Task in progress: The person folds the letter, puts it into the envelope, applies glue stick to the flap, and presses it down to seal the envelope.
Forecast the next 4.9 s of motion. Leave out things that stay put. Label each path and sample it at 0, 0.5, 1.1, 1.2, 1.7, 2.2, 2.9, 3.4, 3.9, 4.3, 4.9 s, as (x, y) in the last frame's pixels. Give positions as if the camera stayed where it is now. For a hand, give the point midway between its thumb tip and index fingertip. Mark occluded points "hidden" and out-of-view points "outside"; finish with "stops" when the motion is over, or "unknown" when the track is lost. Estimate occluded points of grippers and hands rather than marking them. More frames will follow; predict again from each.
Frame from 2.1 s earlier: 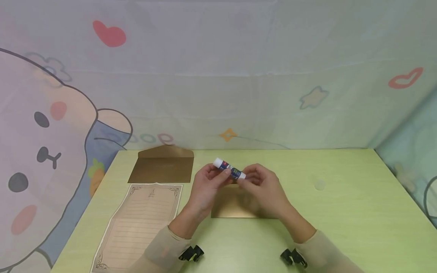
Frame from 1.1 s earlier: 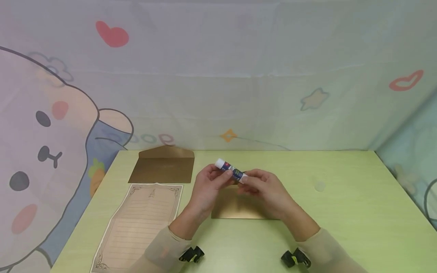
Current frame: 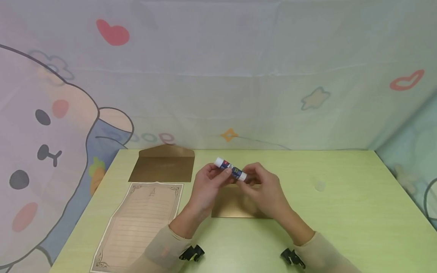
blue and white glue stick: (231, 169) (231, 170) (231, 169) (231, 169) (233, 168) (260, 159) (268, 175) (268, 182) (257, 188) (248, 188) (237, 189)
left hand: (227, 167) (228, 167) (227, 167) (228, 167) (229, 167) (227, 174) (226, 190) stops
right hand: (237, 176) (238, 174) (238, 176) (238, 175) (238, 170) (263, 161) (270, 173) (263, 176) (250, 183) (242, 184) (232, 181)

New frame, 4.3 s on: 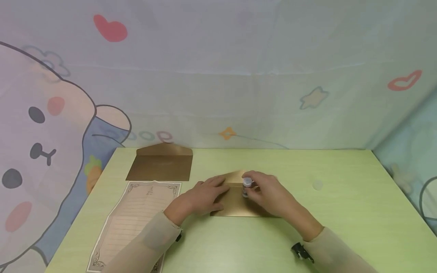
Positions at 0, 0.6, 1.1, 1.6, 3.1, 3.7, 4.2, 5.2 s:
blue and white glue stick: (247, 187) (236, 188) (246, 186) (261, 186) (245, 187) (260, 186) (265, 177) (253, 160)
left hand: (225, 193) (225, 192) (225, 193) (225, 193) (225, 193) (225, 193) (225, 192) (236, 164)
right hand: (241, 183) (231, 180) (241, 180) (254, 180) (240, 182) (253, 181) (261, 173) (258, 162)

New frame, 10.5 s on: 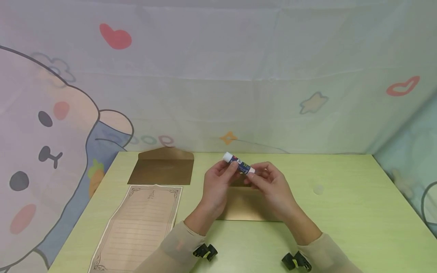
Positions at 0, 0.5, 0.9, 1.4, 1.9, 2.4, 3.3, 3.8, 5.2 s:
blue and white glue stick: (239, 164) (239, 165) (239, 164) (239, 165) (239, 165) (238, 164) (238, 164) (231, 163) (224, 176)
left hand: (235, 160) (236, 160) (235, 160) (235, 160) (235, 160) (235, 160) (235, 160) (230, 156) (224, 173)
right hand: (246, 168) (247, 169) (247, 168) (247, 169) (247, 169) (245, 170) (246, 169) (248, 169) (306, 186)

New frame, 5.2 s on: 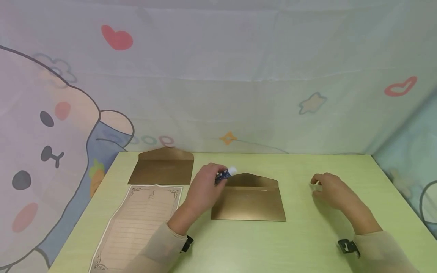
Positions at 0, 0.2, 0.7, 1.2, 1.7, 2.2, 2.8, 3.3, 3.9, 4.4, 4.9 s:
blue and white glue stick: (224, 176) (225, 178) (228, 179) (231, 179) (234, 180) (235, 182) stops
translucent glue stick cap: (316, 187) (317, 187) (293, 172) (260, 171) (252, 177) (250, 179) stops
left hand: (224, 173) (226, 175) (229, 177) (232, 178) (234, 179) (235, 181) stops
right hand: (306, 186) (306, 186) (285, 170) (256, 170) (249, 174) (246, 177) (246, 176) (245, 179) (245, 181) (245, 181) (244, 177)

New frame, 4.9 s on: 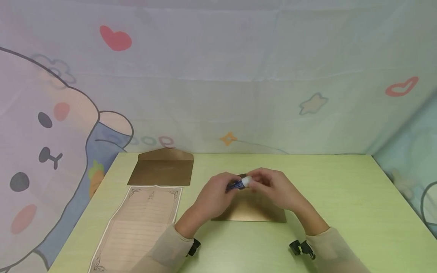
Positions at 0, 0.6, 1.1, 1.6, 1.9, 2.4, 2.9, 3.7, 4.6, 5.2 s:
blue and white glue stick: (238, 184) (236, 180) (239, 179) (247, 178) (265, 174) (299, 170) (322, 173) (330, 181) stops
translucent glue stick cap: (247, 181) (234, 167) (232, 172) (239, 170) (255, 165) (288, 162) (313, 167) (321, 176) stops
left hand: (237, 182) (234, 173) (236, 177) (237, 175) (231, 173) (220, 179) (219, 183) unknown
right hand: (244, 178) (239, 179) (237, 181) (243, 178) (259, 174) (290, 171) (313, 173) (324, 181) (310, 172) (266, 177)

